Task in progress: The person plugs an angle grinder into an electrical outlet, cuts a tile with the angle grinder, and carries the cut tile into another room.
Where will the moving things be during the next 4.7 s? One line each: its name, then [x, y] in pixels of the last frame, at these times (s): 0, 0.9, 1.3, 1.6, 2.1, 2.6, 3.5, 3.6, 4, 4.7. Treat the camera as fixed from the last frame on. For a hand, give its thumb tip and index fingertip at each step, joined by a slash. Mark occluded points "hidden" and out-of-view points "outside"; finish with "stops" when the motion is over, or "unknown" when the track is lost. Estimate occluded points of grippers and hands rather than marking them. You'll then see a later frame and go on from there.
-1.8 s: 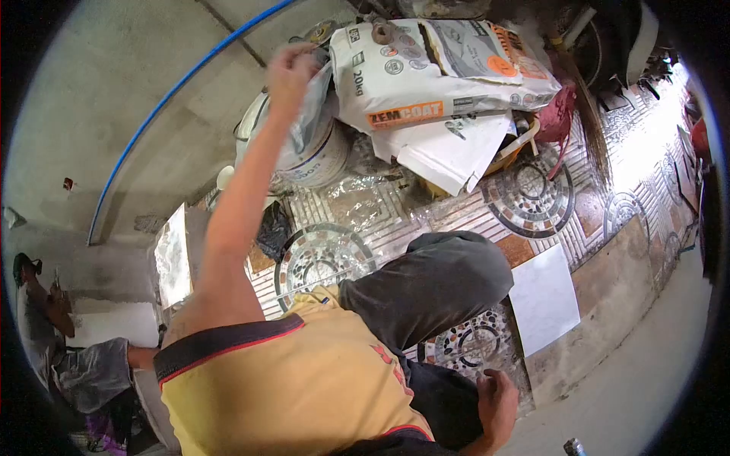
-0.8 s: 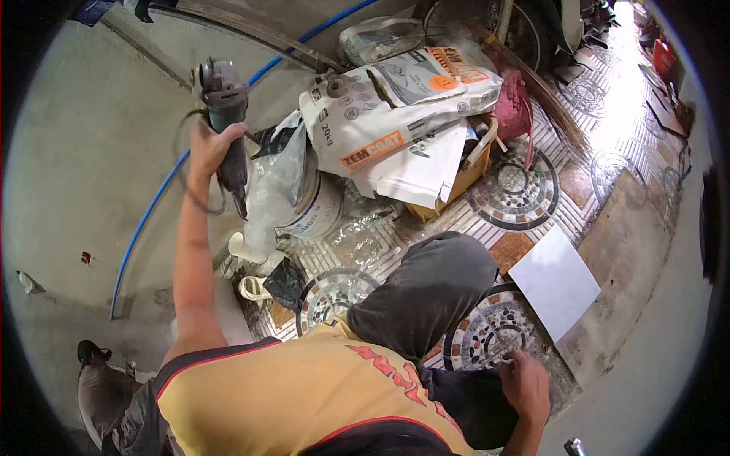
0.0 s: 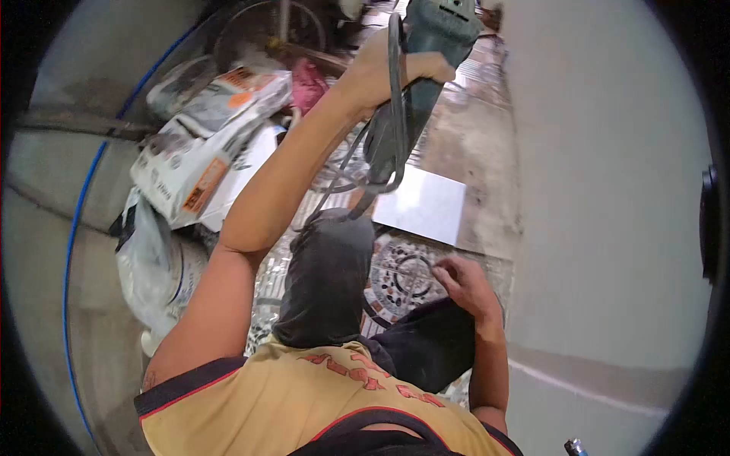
dark green corded angle grinder: [420, 74] [496, 117] [539, 218] [538, 183] [445, 141] [382, 96] [417, 119] [415, 120] [406, 113] [386, 96]
left hand: [453, 78]/[444, 65] [482, 130]/[472, 122] [441, 142]/[459, 143] [535, 202]/[527, 174] [449, 132]/[459, 141] [375, 94]/[408, 95] [408, 116]/[439, 115] [406, 115]/[439, 113] [396, 108]/[429, 100] [392, 97]/[419, 101]
right hand: [437, 271]/[439, 267] [471, 161]/[482, 158] [526, 214]/[521, 213] [515, 199]/[540, 206] [555, 202]/[548, 204] [564, 410]/[557, 405] [433, 367]/[435, 370] [434, 361]/[435, 365] [441, 353]/[437, 359] [422, 417]/[421, 415]

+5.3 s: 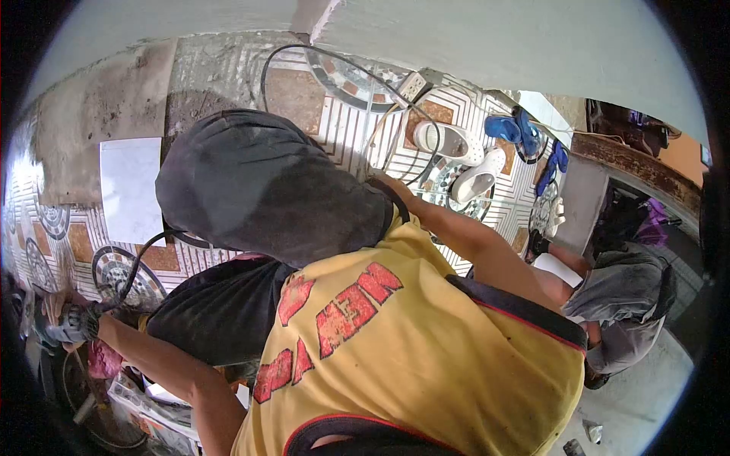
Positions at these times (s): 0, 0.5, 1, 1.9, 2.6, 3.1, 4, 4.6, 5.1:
dark green corded angle grinder: [63, 321] [65, 328] [68, 337] [64, 321] [60, 292] [62, 255] [48, 140] [33, 174] [43, 193]
white ceramic tile: [131, 190] [131, 190] [131, 190] [131, 190] [131, 190] [131, 190] [125, 192] [114, 203] [114, 203]
left hand: [63, 346]/[46, 313] [65, 350]/[48, 319] [69, 359]/[52, 327] [64, 343]/[47, 310] [53, 311]/[49, 279] [50, 254]/[56, 219] [158, 205]/[143, 196] [113, 171]/[119, 170] unknown
right hand: [371, 195]/[367, 185] [441, 89]/[445, 96] [439, 89]/[442, 92] [418, 96]/[423, 95] [400, 85]/[409, 80] [71, 278]/[78, 257] [50, 160]/[61, 150] [42, 194]/[51, 175] [29, 240]/[33, 237]

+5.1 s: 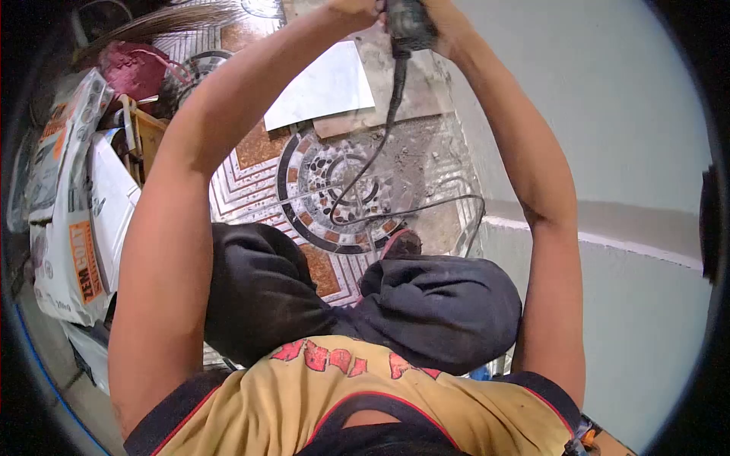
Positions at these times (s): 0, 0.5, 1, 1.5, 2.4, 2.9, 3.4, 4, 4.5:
dark green corded angle grinder: [407, 17] [339, 63] [339, 55] [338, 57] [336, 57] [337, 55] [337, 55] [337, 58] [338, 61]
left hand: outside [320, 32]/[351, 48] [351, 55]/[346, 60] [350, 57]/[342, 65] [348, 55]/[342, 64] [348, 55]/[342, 64] [348, 55]/[343, 63] [349, 56]/[342, 66] [350, 61]/[344, 71]
right hand: outside [325, 69]/[329, 74] [323, 81]/[331, 78] [328, 80]/[338, 76] [325, 80]/[335, 78] [325, 80]/[336, 77] [326, 79]/[336, 77] [328, 81]/[337, 79] [326, 88]/[335, 83]

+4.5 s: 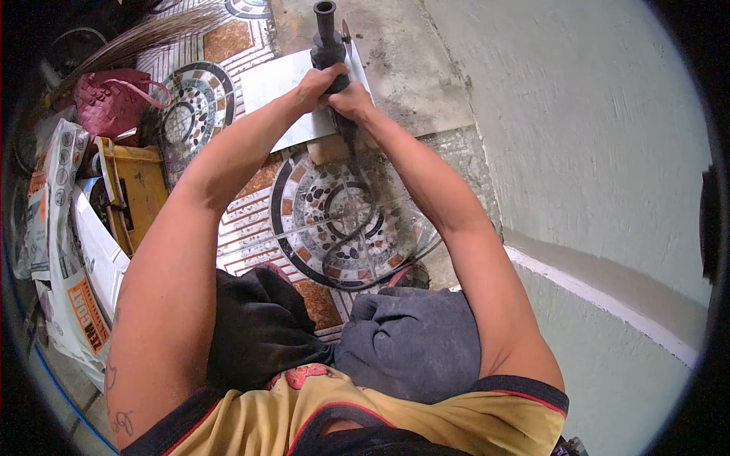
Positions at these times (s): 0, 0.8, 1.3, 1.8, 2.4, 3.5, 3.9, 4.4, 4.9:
dark green corded angle grinder: [332, 70] [335, 79] [337, 86] [339, 93] [341, 101] [347, 122] [348, 130] [351, 141] [354, 149]
left hand: [346, 70]/[341, 80] [349, 80]/[342, 91] [351, 88]/[345, 99] [354, 93]/[348, 105] [356, 101]/[351, 114] [363, 123]/[355, 138] [366, 132]/[359, 145] [369, 146]/[359, 158] [371, 153]/[364, 158]
right hand: [319, 104]/[332, 95] [327, 113]/[337, 108] [327, 119]/[338, 114] [328, 127]/[339, 119] [333, 138]/[342, 129] [336, 159]/[343, 147] [338, 167]/[346, 157] [344, 181]/[347, 170] [348, 186]/[352, 178]

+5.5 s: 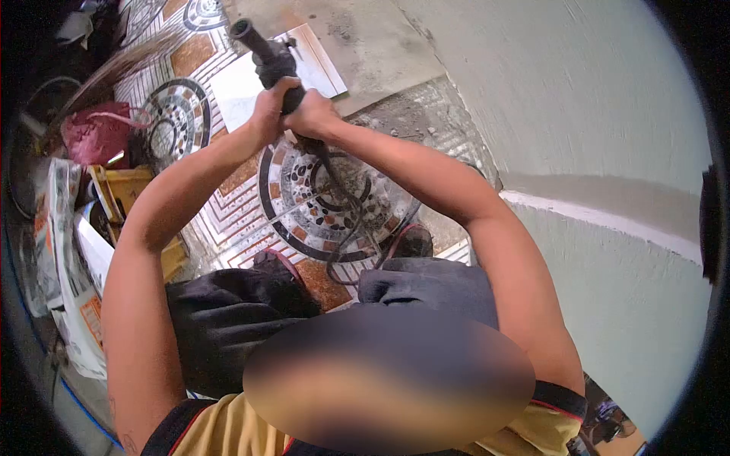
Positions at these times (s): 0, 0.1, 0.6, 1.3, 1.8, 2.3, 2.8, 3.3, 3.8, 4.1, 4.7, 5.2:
dark green corded angle grinder: [283, 82] [276, 74] [285, 44] [287, 46] [286, 46] [286, 46] [288, 50] [291, 55] [296, 65] [300, 73] [306, 84] [309, 90]
left hand: [295, 79]/[299, 89] [288, 73]/[290, 81] [298, 40]/[296, 50] [298, 44]/[297, 55] [298, 42]/[297, 53] [298, 42]/[297, 53] [301, 45]/[300, 55] [303, 52]/[304, 62] [307, 63]/[307, 73] [312, 71]/[311, 80] [319, 80]/[318, 93] [324, 86]/[321, 100]
right hand: [288, 123]/[304, 114] [277, 113]/[293, 102] [282, 76]/[293, 69] [284, 79]/[297, 70] [281, 78]/[296, 70] [283, 76]/[297, 70] [287, 79]/[299, 71] [292, 85]/[299, 77] [298, 95]/[305, 89] [299, 104]/[308, 95] [304, 118]/[315, 108] [309, 125]/[320, 117]

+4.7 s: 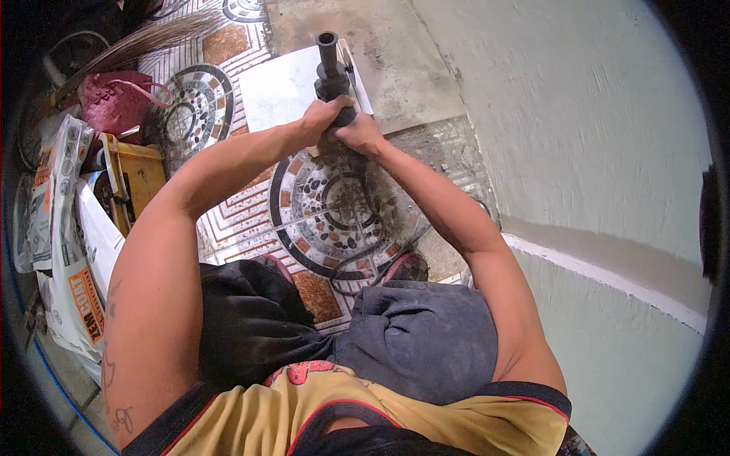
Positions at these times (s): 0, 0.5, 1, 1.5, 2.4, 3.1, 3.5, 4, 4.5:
dark green corded angle grinder: [336, 101] [338, 108] [341, 116] [345, 127] [349, 139] [348, 140] [349, 144] [354, 140] [348, 143]
left hand: [351, 100]/[346, 112] [355, 108]/[348, 120] [357, 116]/[351, 131] [359, 127]/[351, 138] [365, 140]/[358, 150] [361, 140]/[355, 152] [366, 149]/[357, 154] [333, 146]/[339, 140] [300, 139]/[309, 114]
right hand: [329, 134]/[340, 126] [332, 142]/[343, 135] [335, 149]/[345, 144] [337, 161]/[346, 153] [340, 175]/[345, 164] [340, 174]/[349, 165] [336, 178]/[349, 169] [338, 163]/[349, 148] [334, 168]/[351, 160]

